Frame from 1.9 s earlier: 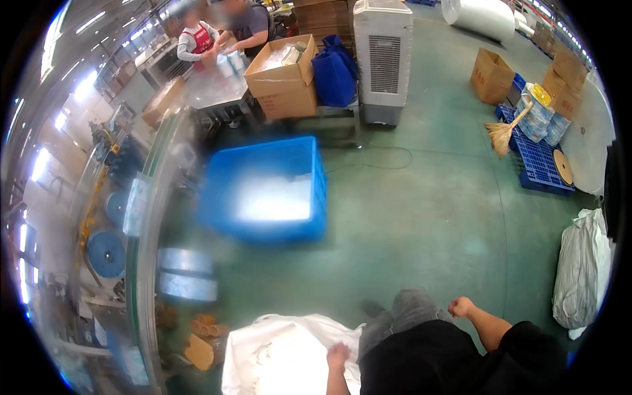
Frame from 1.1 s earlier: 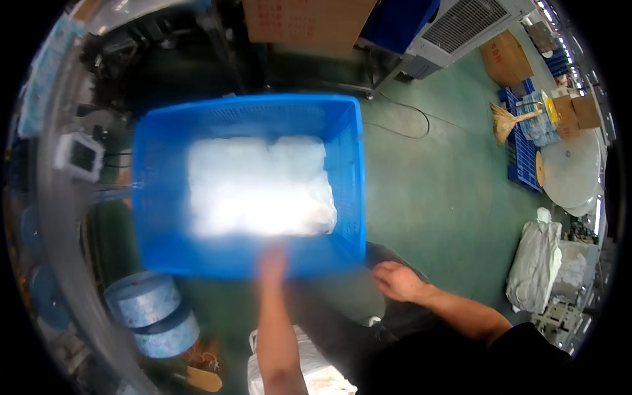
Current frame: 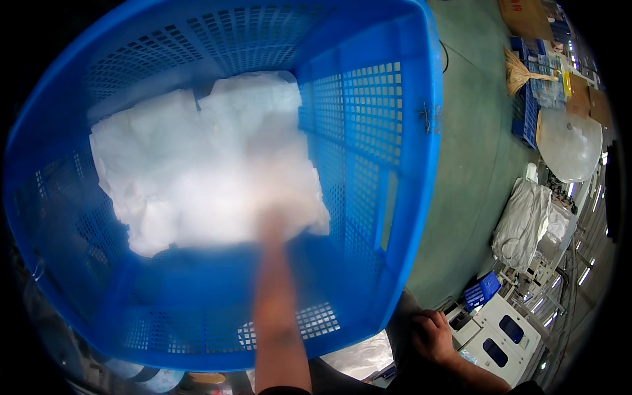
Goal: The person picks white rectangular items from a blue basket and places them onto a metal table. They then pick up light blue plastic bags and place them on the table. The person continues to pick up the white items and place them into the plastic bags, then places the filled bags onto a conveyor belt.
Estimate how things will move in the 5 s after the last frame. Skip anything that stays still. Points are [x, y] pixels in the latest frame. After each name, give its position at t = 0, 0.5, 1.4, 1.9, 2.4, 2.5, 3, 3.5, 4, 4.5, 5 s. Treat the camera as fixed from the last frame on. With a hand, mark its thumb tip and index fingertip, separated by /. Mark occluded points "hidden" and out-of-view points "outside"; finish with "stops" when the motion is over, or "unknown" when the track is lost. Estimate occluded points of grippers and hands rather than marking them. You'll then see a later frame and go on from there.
small stack of white folded tissues: [281, 188] [284, 182] [285, 187] [287, 187] [281, 189] [246, 203] outside outside [455, 377] [462, 371] [444, 375]
left hand: [278, 206]/[260, 210] [299, 201]/[260, 195] [296, 204]/[258, 205] [299, 204]/[261, 201] [283, 218]/[247, 205] [256, 237]/[227, 217] outside outside [472, 370]/[457, 365] [474, 373]/[467, 365] [450, 375]/[444, 370]
right hand: [416, 333]/[417, 319] [417, 331]/[419, 319] [420, 330]/[421, 319] [422, 329]/[422, 318] [419, 331]/[420, 318] [416, 329]/[419, 314] outside/[307, 390] outside [457, 382]/[454, 373] [457, 374]/[454, 371] [443, 379]/[439, 377]

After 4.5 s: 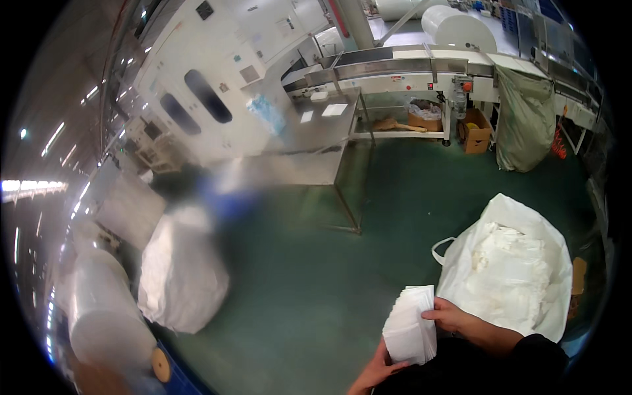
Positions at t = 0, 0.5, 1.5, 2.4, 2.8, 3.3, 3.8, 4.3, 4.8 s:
small stack of white folded tissues: [411, 326] [381, 191] [339, 128] [341, 132] [334, 131] [339, 131] [342, 127] [336, 129] [332, 127]
left hand: [406, 360]/[395, 329] [376, 200]/[377, 198] [334, 134]/[326, 135] [341, 139]/[334, 144] [342, 132]/[337, 139] [342, 126]/[330, 134] [345, 126]/[331, 131] stops
right hand: [421, 314]/[414, 301] [386, 183]/[386, 179] [347, 122]/[339, 123] [348, 125]/[338, 127] [340, 124]/[337, 129] [348, 130]/[337, 129] [351, 128]/[346, 132] [344, 122]/[335, 123] [342, 121]/[332, 121]

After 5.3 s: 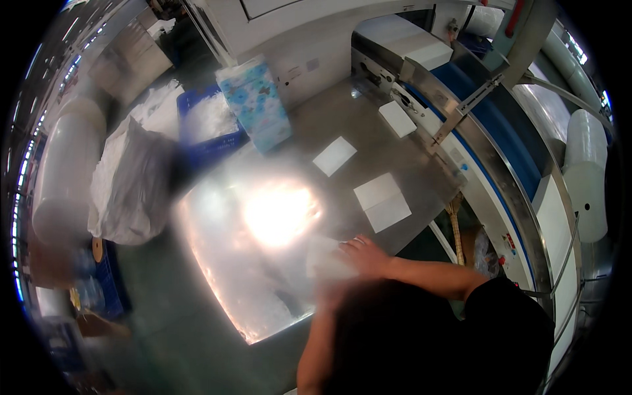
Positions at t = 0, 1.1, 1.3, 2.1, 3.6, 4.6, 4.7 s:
small stack of white folded tissues: [331, 259] [337, 261] [336, 264] [341, 258] [342, 263] [266, 308] [266, 309]
left hand: [351, 276]/[337, 257] [335, 270]/[312, 260] [329, 271]/[301, 249] [351, 281]/[336, 258] [347, 275]/[334, 261] [288, 305]/[257, 305] [286, 307]/[255, 307]
right hand: [349, 275]/[335, 250] [347, 260]/[350, 232] [360, 268]/[348, 233] [356, 266]/[340, 237] [358, 274]/[351, 258] [278, 167]/[273, 156] [267, 142]/[260, 127]

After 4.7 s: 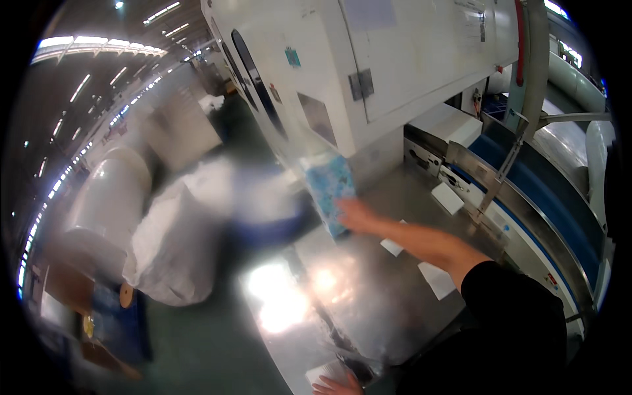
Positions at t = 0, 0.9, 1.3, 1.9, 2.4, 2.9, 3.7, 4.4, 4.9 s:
light blue printed plastic bag: [331, 193] [395, 268] [436, 295] [483, 277] [481, 281] [477, 281] [405, 335] [392, 350] [393, 349]
left hand: [352, 374]/[320, 374] [409, 307]/[379, 280] [436, 332]/[436, 320] [511, 295]/[497, 284] [481, 278]/[481, 275] [485, 288]/[470, 280] [380, 369]/[359, 369] [447, 327]/[441, 334] [440, 335]/[438, 340]
right hand: [345, 224]/[340, 210] [416, 262]/[413, 263] [463, 293]/[458, 295] [505, 271]/[505, 268] [492, 268]/[492, 264] [490, 265]/[491, 265] [420, 296]/[414, 294] [426, 306]/[414, 303] [427, 306]/[416, 302]

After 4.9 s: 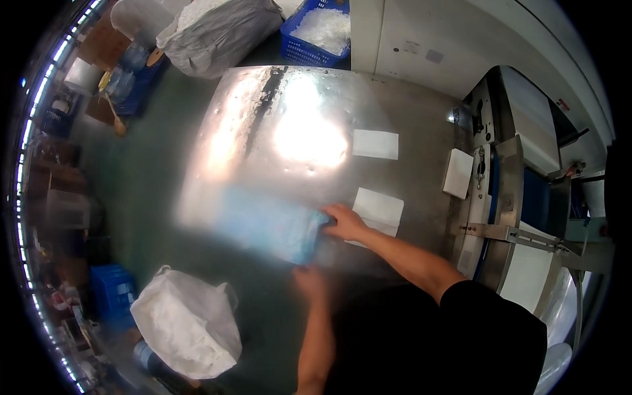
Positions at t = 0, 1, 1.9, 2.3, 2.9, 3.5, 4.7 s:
light blue printed plastic bag: [269, 227] [298, 224] [342, 226] [350, 219] [402, 141] [409, 133] [409, 133]
long stack of white folded tissues: hidden [249, 216] [266, 219] [259, 222] [257, 223] [258, 217] [265, 218]
left hand: [309, 262]/[306, 264] [311, 257]/[302, 258] [354, 256]/[353, 256] [360, 252]/[356, 250] [334, 263]/[327, 248] [310, 268]/[313, 249] [293, 259]/[304, 245]
right hand: [325, 226]/[322, 211] [326, 215]/[322, 206] [334, 210]/[336, 209] [336, 205]/[336, 205] [434, 156]/[426, 134] [318, 239]/[322, 235] [308, 240]/[319, 242]

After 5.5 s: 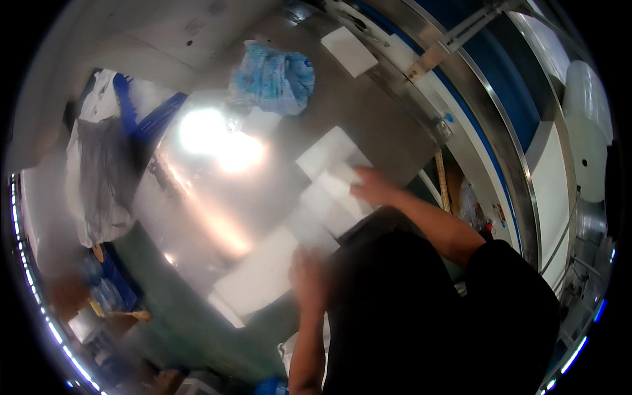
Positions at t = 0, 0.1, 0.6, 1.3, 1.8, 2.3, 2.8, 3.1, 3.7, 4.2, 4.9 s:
long stack of white folded tissues: [269, 269] [269, 268] [273, 267] [269, 267] [276, 263] [285, 255] [310, 245] [317, 238] [312, 238] [309, 231] [318, 232]
thin bunch of white folded tissues: [338, 199] [344, 161] [343, 147] stops
left hand: [322, 266]/[314, 251] [323, 265]/[315, 250] [306, 278]/[295, 271] [276, 300]/[264, 299] [256, 281]/[240, 286] [263, 273]/[249, 275] [287, 284]/[264, 271] [267, 268]/[264, 258] [293, 277]/[255, 263] [289, 259]/[276, 247] [300, 268]/[290, 256]
right hand: [352, 187]/[353, 175] [358, 162]/[363, 141] [324, 231]/[325, 215] [314, 233]/[322, 220] [311, 233]/[319, 219] [309, 241]/[310, 227] [365, 240]/[365, 192] [367, 221]/[361, 187] [369, 231]/[364, 177] [351, 227]/[350, 204] [368, 234]/[363, 210]

